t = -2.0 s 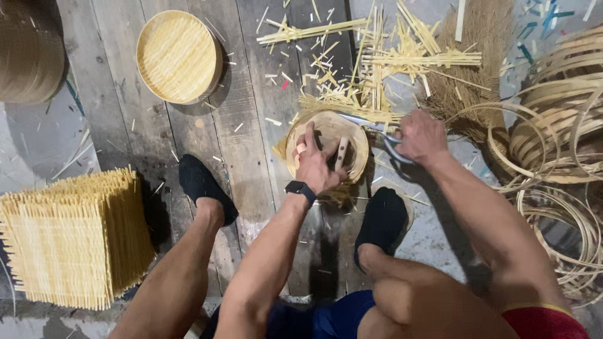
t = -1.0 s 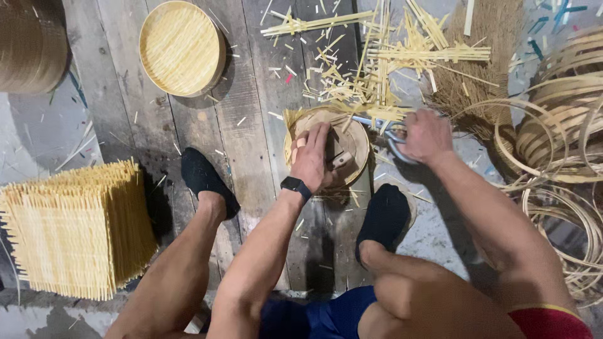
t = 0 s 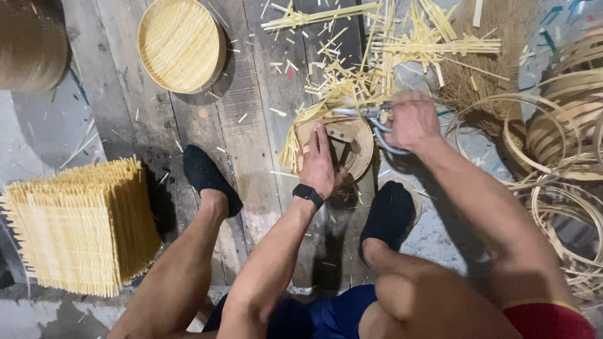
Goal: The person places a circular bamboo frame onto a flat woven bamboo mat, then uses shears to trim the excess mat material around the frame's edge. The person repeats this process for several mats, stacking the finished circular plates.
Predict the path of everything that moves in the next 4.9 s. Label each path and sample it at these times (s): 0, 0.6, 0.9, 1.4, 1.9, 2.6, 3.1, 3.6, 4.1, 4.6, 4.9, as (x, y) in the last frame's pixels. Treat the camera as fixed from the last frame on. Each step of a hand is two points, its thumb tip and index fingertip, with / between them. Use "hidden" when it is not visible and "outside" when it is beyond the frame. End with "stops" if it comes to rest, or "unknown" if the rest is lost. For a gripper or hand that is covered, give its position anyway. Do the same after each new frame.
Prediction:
metal shears: (375, 118) (383, 120) (377, 121) (375, 120) (378, 119) (369, 119) (372, 121) (411, 90) (418, 86) stops
round wooden mold with handle: (333, 146) (328, 147) (324, 150) (325, 150) (322, 149) (326, 150) (326, 153) (335, 156) stops
round woven bamboo plate: (331, 147) (326, 148) (323, 151) (324, 151) (321, 150) (326, 150) (326, 154) (328, 154) (341, 160) (338, 159) (337, 158)
left hand: (343, 174)/(316, 124) (342, 170)/(321, 124) (344, 173)/(329, 128) (341, 169)/(305, 127) (331, 175)/(311, 125) (350, 173)/(320, 129) (334, 186)/(338, 136) (323, 139)/(314, 107) (339, 124)/(336, 117) (302, 145)/(295, 146) (299, 146)/(292, 146)
right hand: (391, 126)/(402, 114) (399, 129)/(409, 115) (387, 129)/(405, 123) (392, 132)/(407, 123) (396, 128)/(409, 121) (381, 129)/(391, 104) (383, 130)/(389, 108) (403, 107)/(416, 106) (368, 147)/(372, 145) (373, 163)/(375, 161) (373, 158)/(375, 160)

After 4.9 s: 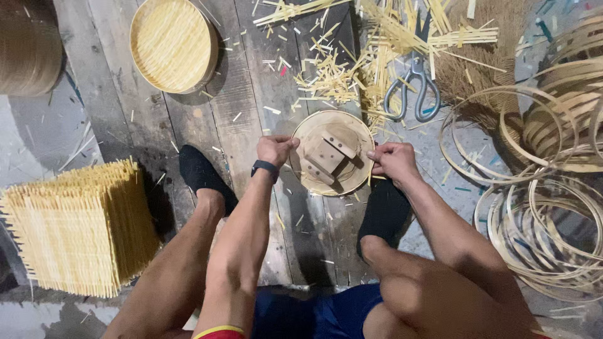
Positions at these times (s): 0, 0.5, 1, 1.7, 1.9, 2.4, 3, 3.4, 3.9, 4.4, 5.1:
round wooden mold with handle: (332, 153) (334, 135) (320, 138) (338, 131) (350, 155) (327, 147) (321, 149) (318, 149) (313, 151) stops
round woven bamboo plate: (332, 153) (334, 135) (319, 138) (320, 114) (283, 136) (249, 140) (307, 142) (301, 139) (172, 43) (160, 48) (159, 55)
left hand: (295, 141)/(288, 141) (315, 167)/(319, 172) (289, 155)/(290, 150) (297, 126)/(306, 124) (240, 124)/(252, 132) (194, 121)/(208, 127) (267, 105)/(271, 105) (360, 164)/(349, 140) (208, 105)/(210, 82) (203, 97)/(202, 83) (132, 178)/(91, 163)
right hand: (369, 152)/(371, 153) (361, 160)/(360, 164) (343, 157)/(380, 116) (348, 138)/(339, 136) (383, 143)/(356, 135) (376, 147)/(367, 139) (363, 159)/(359, 156) (374, 174)/(370, 172) (376, 177)/(375, 177) (378, 177)/(377, 179) (376, 173)/(377, 173)

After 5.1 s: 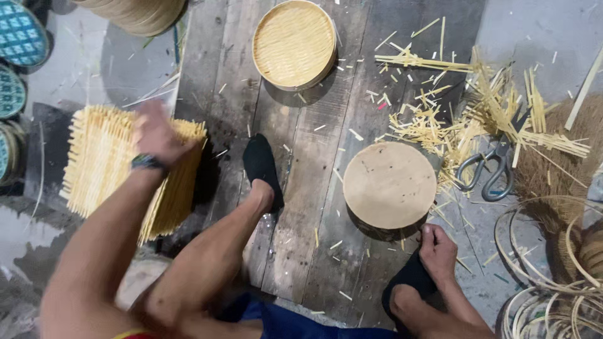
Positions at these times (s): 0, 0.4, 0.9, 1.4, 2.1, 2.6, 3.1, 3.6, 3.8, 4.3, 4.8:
stack of woven bamboo mats: (130, 172) (130, 172) (130, 172) (130, 172) (167, 171) (187, 158) (192, 132) stops
square woven bamboo mat: hidden hidden hidden hidden hidden hidden hidden (187, 124) (187, 124) (175, 134) (359, 197)
left hand: (201, 140)/(171, 110) (156, 199)/(123, 194) (164, 197)/(157, 192) (132, 195)/(105, 198) (121, 200)/(135, 191) (136, 177)/(150, 169) (151, 146)/(130, 147) (212, 177)/(198, 167) (206, 178)/(191, 164) (159, 171)/(159, 168) (297, 267)/(314, 249)
right hand: (427, 228)/(424, 228) (423, 226)/(421, 227) (428, 228)/(427, 228) (439, 227)/(433, 228) (210, 108)/(221, 111) (243, 128)/(250, 128) (314, 113)/(313, 118) (538, 246)/(548, 237) (541, 283)/(537, 274) (483, 290)/(473, 284) (484, 258)/(458, 245)

